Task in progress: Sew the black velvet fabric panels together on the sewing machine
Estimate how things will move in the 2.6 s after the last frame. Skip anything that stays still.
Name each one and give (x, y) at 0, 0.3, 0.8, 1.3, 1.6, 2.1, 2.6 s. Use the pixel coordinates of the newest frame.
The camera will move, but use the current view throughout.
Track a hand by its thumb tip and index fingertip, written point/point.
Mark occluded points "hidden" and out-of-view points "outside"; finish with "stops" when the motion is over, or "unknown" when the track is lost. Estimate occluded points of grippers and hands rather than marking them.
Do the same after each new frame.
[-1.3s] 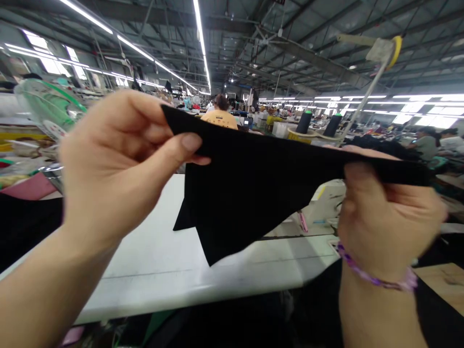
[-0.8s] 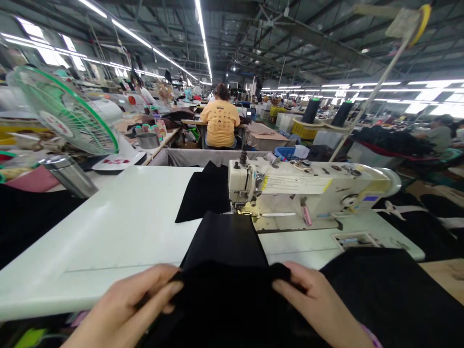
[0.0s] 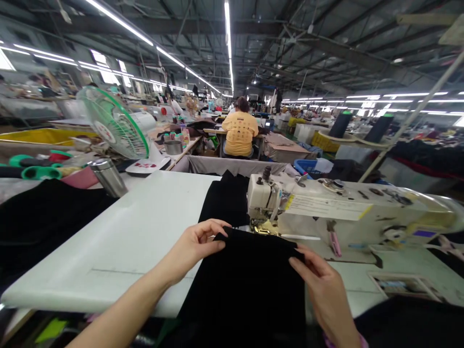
black velvet fabric panel: (248, 285) (253, 277) (252, 274) (251, 269) (245, 271) (217, 292) (222, 278)
left hand: (224, 244)/(222, 240) (223, 235)/(224, 236) (219, 230)/(214, 233) (221, 235)/(206, 229) (217, 231)/(198, 234) (246, 229)/(246, 229) (250, 225)/(249, 222)
right hand: (291, 258)/(291, 250) (312, 257)/(305, 253) (304, 263)/(307, 255) (302, 253)/(301, 251) (294, 252)/(296, 244) (254, 317)/(259, 315) (268, 308)/(259, 306)

